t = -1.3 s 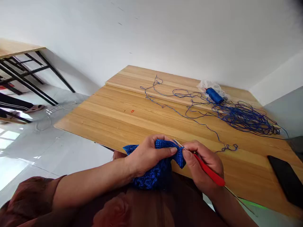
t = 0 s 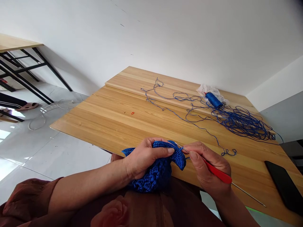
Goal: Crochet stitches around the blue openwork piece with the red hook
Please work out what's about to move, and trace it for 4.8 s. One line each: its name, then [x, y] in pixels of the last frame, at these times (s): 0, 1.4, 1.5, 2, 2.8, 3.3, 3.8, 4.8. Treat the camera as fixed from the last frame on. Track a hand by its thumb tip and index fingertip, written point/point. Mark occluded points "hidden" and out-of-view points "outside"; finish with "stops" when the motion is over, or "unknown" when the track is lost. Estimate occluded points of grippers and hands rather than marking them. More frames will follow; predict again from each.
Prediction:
red-handled crochet hook: [218, 173] [229, 171] [231, 173] [231, 176] [228, 175] [221, 185] [199, 190] [229, 176]
left hand: [177, 150]/[175, 151] [179, 150]/[175, 150] [179, 150]/[175, 150] [181, 150]/[175, 150] [179, 150]/[173, 149] [178, 152]/[174, 150] [183, 157]/[178, 154] [183, 163]/[181, 162]
right hand: [189, 153]/[184, 153] [193, 155]/[184, 152] [192, 157]/[183, 153] [192, 157]/[184, 154] [192, 155]/[184, 153] [188, 156]/[183, 158] [172, 164]/[176, 151] [196, 168]/[185, 172]

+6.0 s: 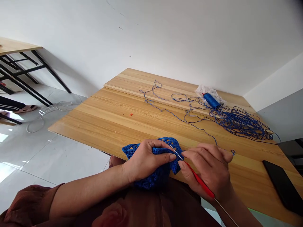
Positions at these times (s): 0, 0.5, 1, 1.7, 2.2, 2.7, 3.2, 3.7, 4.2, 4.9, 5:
blue openwork crochet piece: [154, 170] [154, 171] [154, 171] [154, 169] [155, 169] [154, 170] [151, 161] [152, 160] [155, 167] [155, 171] [155, 170]
red-handled crochet hook: [202, 183] [220, 196] [228, 186] [218, 177] [218, 177] [221, 179] [199, 187] [200, 189] [230, 195] [210, 188] [205, 191]
left hand: [178, 156]/[177, 154] [177, 157]/[175, 159] [176, 161]/[175, 163] [174, 154]/[169, 156] [174, 154]/[169, 155] [174, 155]/[169, 156] [172, 155]/[169, 156] [175, 156]/[170, 156] [174, 161]/[175, 161] [179, 160]/[176, 159] [180, 158]/[176, 157]
right hand: [182, 161]/[184, 157] [191, 172]/[180, 160] [197, 170]/[179, 167] [189, 162]/[181, 158] [189, 159]/[181, 156] [187, 163]/[177, 157] [180, 160]/[179, 161] [178, 167]/[178, 155] [193, 173]/[177, 164] [185, 179]/[178, 168] [182, 177]/[177, 162]

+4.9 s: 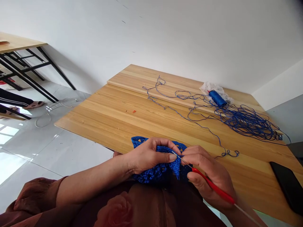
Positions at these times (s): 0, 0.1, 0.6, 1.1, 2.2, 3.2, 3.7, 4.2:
red-handled crochet hook: [215, 187] [211, 190] [212, 190] [210, 190] [226, 204] [215, 175] [220, 168] [225, 166]
left hand: [183, 159]/[180, 157] [185, 156]/[180, 155] [188, 160]/[176, 156] [183, 160]/[179, 157] [178, 166]/[176, 165] [180, 164]/[176, 158] [176, 158]/[173, 159] [176, 157]/[172, 159]
right hand: [190, 178]/[182, 166] [186, 175]/[181, 160] [189, 162]/[182, 156] [188, 161]/[182, 156] [193, 174]/[182, 165] [187, 162]/[182, 158] [192, 161]/[184, 159] [191, 162]/[182, 159]

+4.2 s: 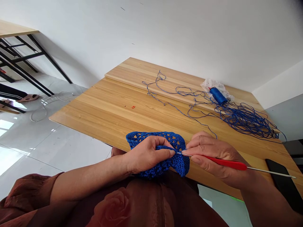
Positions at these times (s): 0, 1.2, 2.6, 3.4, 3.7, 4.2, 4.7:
blue openwork crochet piece: [159, 164] [156, 153] [156, 155] [159, 163] [160, 163] [160, 158] [156, 148]
red-handled crochet hook: [228, 163] [227, 203] [200, 190] [234, 200] [228, 172] [204, 144] [195, 127]
left hand: [177, 153]/[172, 156] [177, 153]/[178, 153] [186, 159]/[186, 159] [178, 160]/[175, 161] [181, 161]/[179, 160] [179, 138]/[177, 145] [178, 134]/[173, 133]
right hand: [192, 159]/[182, 156] [192, 170]/[180, 157] [175, 172]/[174, 142] [201, 175]/[185, 164] [202, 160]/[187, 165] [186, 136]/[181, 146] [177, 123]/[176, 130]

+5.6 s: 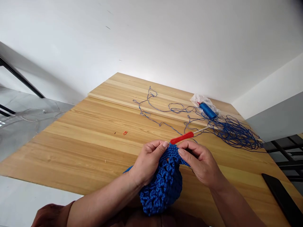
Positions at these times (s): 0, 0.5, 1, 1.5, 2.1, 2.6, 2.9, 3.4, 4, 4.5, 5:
blue openwork crochet piece: [162, 180] [155, 170] [153, 167] [161, 161] [149, 157] [154, 160] [137, 161] [152, 161] [155, 173] stops
red-handled crochet hook: [183, 137] [171, 132] [167, 134] [166, 141] [160, 137] [166, 141] [167, 141] [151, 131] [156, 133] stops
small orange stitch marker: [125, 133] [125, 133] [125, 133] [125, 133] hidden hidden hidden hidden [163, 137] stops
left hand: [170, 142]/[169, 152] [160, 138]/[160, 146] [156, 139]/[163, 149] [161, 147]/[167, 149] [156, 144]/[164, 145] [163, 149]/[167, 149] [165, 150]/[167, 150] [152, 136]/[158, 140] [161, 137]/[163, 140] [161, 137]/[161, 142] [161, 138]/[159, 144]
right hand: [179, 151]/[177, 156] [168, 145]/[169, 147] unknown

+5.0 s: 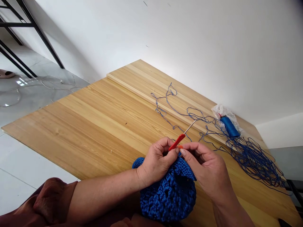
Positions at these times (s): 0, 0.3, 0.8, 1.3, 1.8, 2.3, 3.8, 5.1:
blue openwork crochet piece: [168, 192] [168, 188] [170, 188] [172, 189] [175, 188] [176, 191] [179, 194] [179, 194]
red-handled crochet hook: [177, 142] [179, 141] [183, 138] [179, 140] [179, 140] [178, 143] [179, 147] [184, 144]
small orange stitch marker: [180, 147] [196, 151] [194, 170] [200, 169] [197, 164] [198, 168] [197, 162] [207, 161]
left hand: [182, 149]/[176, 153] [184, 147]/[181, 154] [183, 146]/[184, 153] [190, 158]/[186, 156] [189, 160]/[182, 156] [190, 162]/[184, 157] [191, 167]/[185, 161] [192, 169]/[187, 162]
right hand: [181, 150]/[180, 150] [194, 155]/[192, 153] [195, 172]/[193, 173] [200, 171]/[199, 171] [197, 167]/[197, 167] [197, 169]/[196, 171] [195, 161]/[193, 165] [203, 163]/[201, 163]

